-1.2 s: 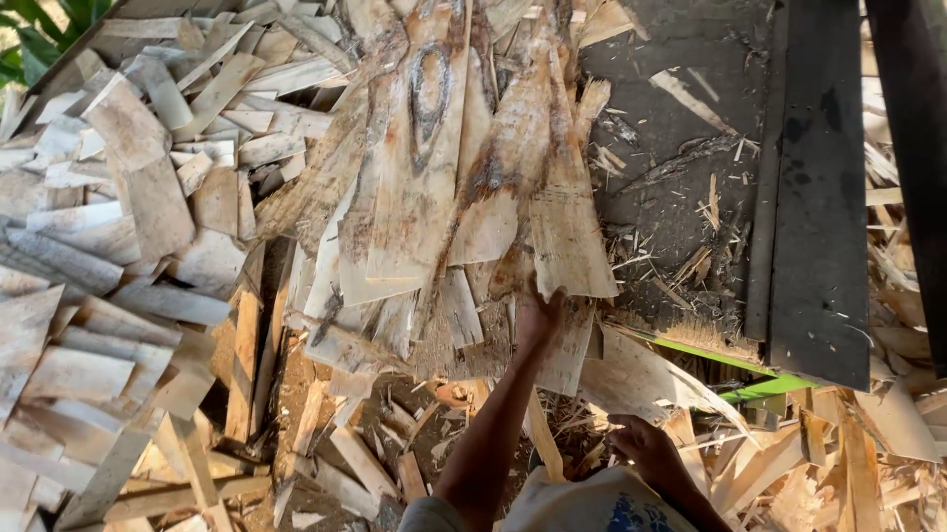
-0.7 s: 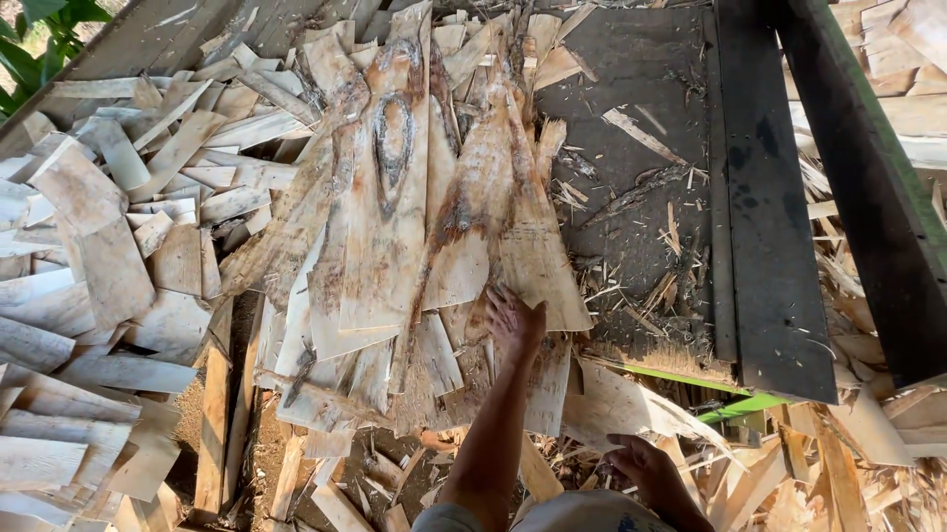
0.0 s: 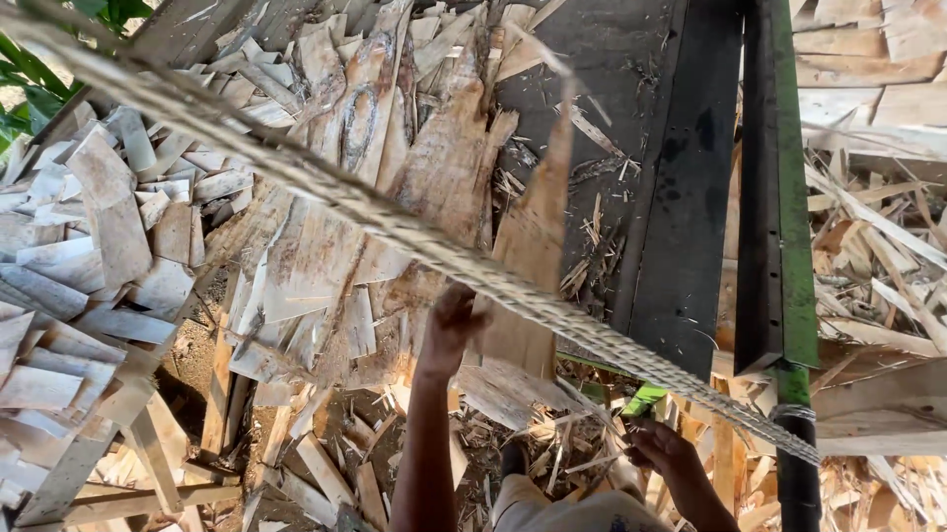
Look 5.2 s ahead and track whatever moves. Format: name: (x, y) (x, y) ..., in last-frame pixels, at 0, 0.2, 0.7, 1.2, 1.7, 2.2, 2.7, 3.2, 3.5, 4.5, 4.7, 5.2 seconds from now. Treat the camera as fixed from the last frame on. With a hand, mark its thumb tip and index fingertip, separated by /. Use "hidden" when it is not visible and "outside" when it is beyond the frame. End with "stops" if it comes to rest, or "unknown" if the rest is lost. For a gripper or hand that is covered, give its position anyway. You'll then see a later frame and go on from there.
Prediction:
pale wood veneer sheet: (528, 273) (583, 345) (565, 366) (600, 322) (638, 284) (641, 284) (618, 281) (624, 282) (623, 287) (684, 279) (687, 279) (639, 289)
green guillotine cutter blade arm: (775, 207) (775, 207) (775, 207) (775, 207) (789, 233) (787, 255) (776, 246) (776, 254) (797, 244) (761, 240) (743, 264) (741, 263)
left hand: (485, 317)/(483, 279) (493, 389)/(480, 334) (484, 423)/(479, 391) (535, 325)/(519, 313) (573, 264)/(556, 242) (578, 262)/(559, 236) (556, 283)/(523, 259) (572, 304)/(547, 256) (585, 316)/(570, 297) (657, 313)/(650, 313) (659, 314)/(653, 314) (613, 332)/(608, 332)
right hand: (640, 431)/(632, 424) (634, 413)/(616, 403) (600, 411)/(593, 418) (657, 406)/(646, 393) (781, 459)/(812, 432) (789, 484)/(812, 457) (801, 464)/(793, 460) (766, 477)/(798, 467) (769, 464)/(792, 457) (770, 460)/(803, 424) (739, 471)/(761, 448) (722, 467)/(748, 458)

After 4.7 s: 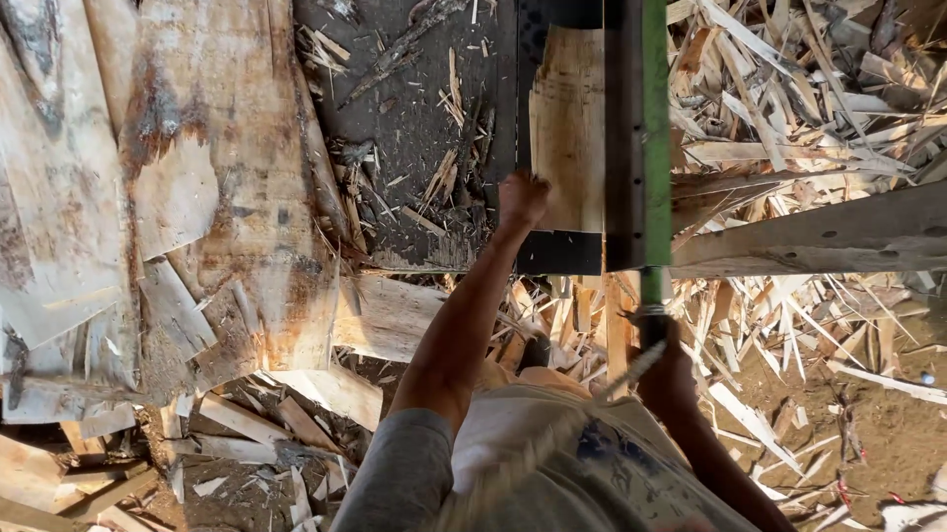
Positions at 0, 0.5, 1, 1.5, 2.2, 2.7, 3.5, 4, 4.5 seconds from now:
pale wood veneer sheet: (570, 130) (517, 154) (503, 200) (562, 161) (562, 134) (529, 166) (524, 164) (531, 171) (506, 218)
green guillotine cutter blade arm: (639, 130) (632, 132) (635, 137) (645, 120) (621, 125) (625, 129) (649, 126) (670, 118) (676, 126)
left hand: (543, 181)/(537, 180) (495, 216)/(490, 215) (478, 257)/(471, 254) (537, 213)/(530, 221) (529, 193)/(526, 179) (505, 225)/(500, 229) (538, 228)/(482, 190) (551, 173)/(565, 130) (496, 200)/(488, 187)
right hand: (632, 348)/(651, 319) (616, 348)/(639, 330) (621, 353)/(648, 333) (638, 348)/(665, 317) (615, 337)/(634, 315) (608, 340)/(633, 323) (635, 348)/(667, 333) (646, 363)/(669, 339) (657, 360)/(679, 343)

